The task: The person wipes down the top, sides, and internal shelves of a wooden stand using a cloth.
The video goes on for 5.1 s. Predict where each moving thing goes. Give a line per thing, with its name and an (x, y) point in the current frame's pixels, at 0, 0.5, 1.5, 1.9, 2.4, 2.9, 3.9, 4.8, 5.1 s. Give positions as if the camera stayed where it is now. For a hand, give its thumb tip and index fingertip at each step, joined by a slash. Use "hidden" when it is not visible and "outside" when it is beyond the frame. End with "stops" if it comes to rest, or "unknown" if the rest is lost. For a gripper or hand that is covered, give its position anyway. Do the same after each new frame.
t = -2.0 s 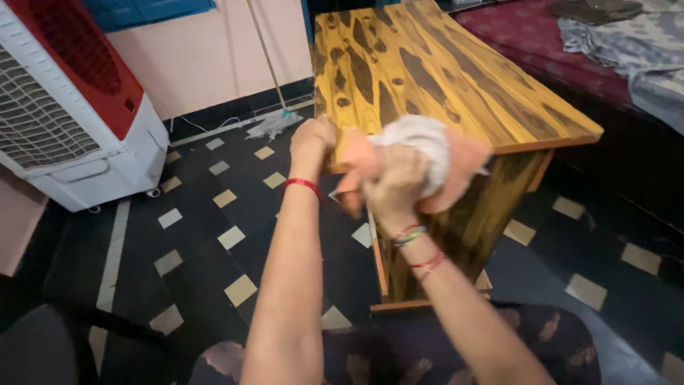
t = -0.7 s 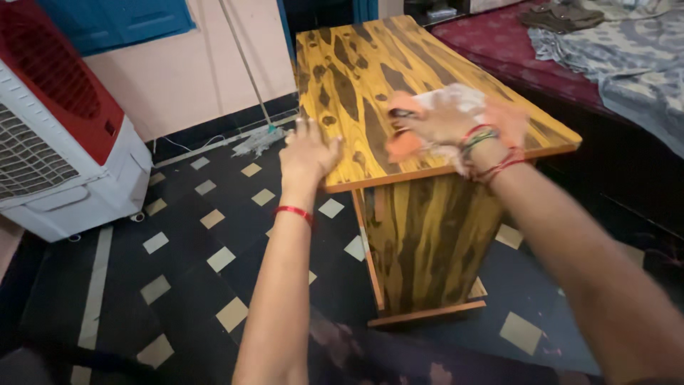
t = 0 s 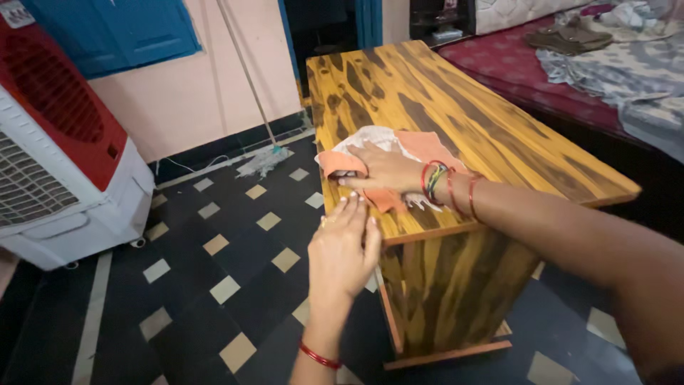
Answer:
orange and white cloth: (390, 160) (434, 110) (444, 109) (409, 136) (523, 153) (451, 206) (518, 216) (485, 214) (582, 202)
left hand: (372, 220)/(362, 201) (369, 211)/(364, 199) (365, 199)/(345, 190) (373, 201)/(337, 173) (374, 206)/(351, 189) (376, 199)/(363, 186) (382, 202)/(364, 179) (392, 212)/(370, 188) (368, 230)/(370, 188)
right hand: (346, 184)/(352, 161) (396, 124)/(391, 121) (405, 129)/(390, 117) (365, 152)/(354, 142) (462, 160)/(461, 152) (388, 209)/(401, 174) (450, 222)/(472, 196) (461, 212)/(480, 184) (508, 196)/(536, 173)

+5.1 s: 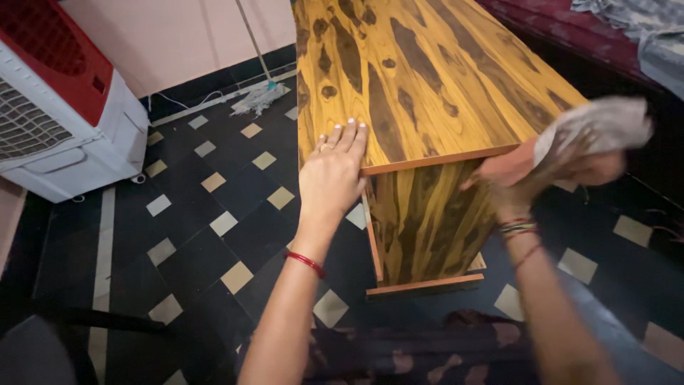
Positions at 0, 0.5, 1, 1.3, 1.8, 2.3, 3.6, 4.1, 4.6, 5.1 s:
orange and white cloth: (572, 144) (434, 198) (470, 193) (417, 233) (472, 198) (428, 248) (380, 188) (480, 221) (410, 192) (431, 254)
yellow wood-grain stand: (422, 118) (422, 118) (422, 118) (441, 123) stops
left hand: (358, 165)/(361, 123) (355, 166)/(362, 129) (357, 156)/(355, 126) (358, 149)/(352, 126) (341, 160)/(339, 131) (405, 205)/(371, 177) (413, 185)/(393, 174) (475, 231)/(470, 212) (433, 203)/(420, 184) (434, 268)/(428, 239)
right hand: (500, 136)/(532, 114) (404, 204)/(405, 183) (437, 197)/(440, 177) (408, 243)/(383, 232) (448, 208)/(434, 183) (442, 253)/(428, 223) (523, 132)/(521, 108) (520, 130)/(518, 106) stops

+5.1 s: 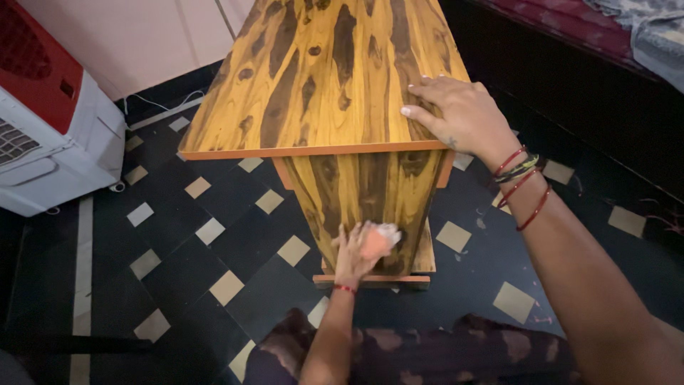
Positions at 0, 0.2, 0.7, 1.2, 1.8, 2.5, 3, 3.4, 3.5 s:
orange and white cloth: (376, 241) (413, 204) (424, 250) (386, 190) (331, 245) (362, 180) (392, 252) (355, 291) (338, 316)
left hand: (379, 255)/(374, 225) (401, 215)/(400, 195) (390, 250)/(417, 243) (381, 208)/(362, 198) (342, 228)/(318, 238) (392, 201)/(383, 197) (383, 267)/(380, 250) (334, 287)/(330, 283) (335, 279)/(331, 276)
right hand: (408, 109)/(415, 88) (408, 107)/(415, 88) (407, 109)/(416, 87) (411, 111)/(420, 91) (411, 107)/(421, 90) (412, 105)/(424, 90) (414, 101)/(422, 90) (414, 97)/(425, 87) (416, 95)/(427, 85)

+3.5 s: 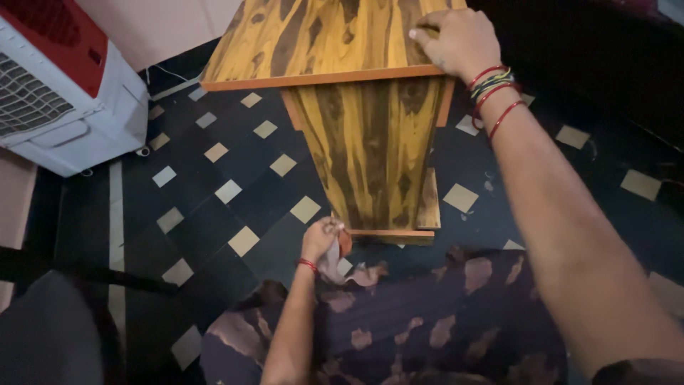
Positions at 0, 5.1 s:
orange and white cloth: (344, 260) (353, 175)
left hand: (342, 226)/(337, 225) (388, 176)/(368, 160)
right hand: (414, 32)/(426, 24) (421, 34)/(443, 25)

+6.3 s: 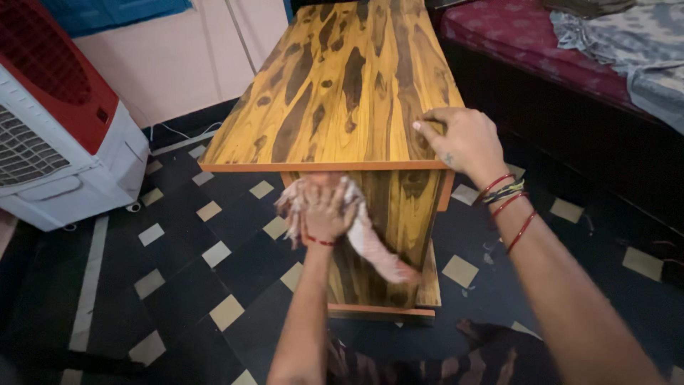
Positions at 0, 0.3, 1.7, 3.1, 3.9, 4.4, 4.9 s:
orange and white cloth: (344, 214) (322, 221) (331, 286) (354, 157) (262, 156) (342, 94) (339, 102)
left hand: (361, 199)/(349, 178) (298, 191)/(268, 176) (336, 270)/(320, 246) (398, 141)/(397, 122) (226, 73)/(226, 69) (352, 50)/(327, 21) (234, 130)/(214, 140)
right hand: (416, 124)/(426, 119) (418, 123)/(428, 120) (419, 121)/(429, 118) (420, 114)/(436, 100) (414, 119)/(428, 114) (414, 125)/(432, 117) (410, 129)/(423, 120)

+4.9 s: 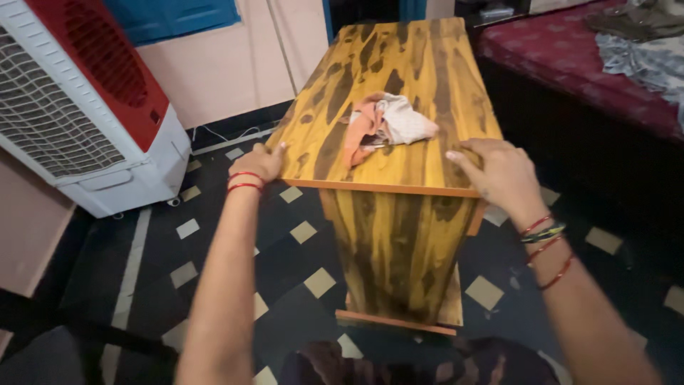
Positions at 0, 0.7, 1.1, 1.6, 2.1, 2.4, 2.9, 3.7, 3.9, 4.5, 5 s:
orange and white cloth: (385, 125) (338, 131) (336, 154) (451, 153) (392, 142) (392, 142) (392, 142) (392, 142) (392, 142) (421, 171) (306, 112)
yellow wood-grain stand: (387, 155) (387, 155) (387, 155) (387, 155) (387, 155) (386, 162) (390, 156) (402, 183) (399, 200) (385, 187) (387, 195)
left hand: (282, 144)/(262, 151) (278, 143)/(271, 160) (274, 138)/(265, 157) (272, 139)/(264, 157) (274, 136)/(259, 149) (285, 145)/(267, 148) (271, 131)/(266, 144) (284, 194)/(279, 208) (288, 215)/(273, 231) (507, 209)/(494, 168) (350, 113)/(329, 93)
right hand: (451, 154)/(464, 145) (310, 139)/(324, 135) (320, 179)/(319, 160) (420, 152)/(436, 153) (500, 201)/(526, 185) (457, 241)/(466, 232) (450, 242)/(453, 241) (504, 243)/(500, 243) (514, 249)/(488, 247) (504, 243)/(490, 233) (518, 240)/(504, 231)

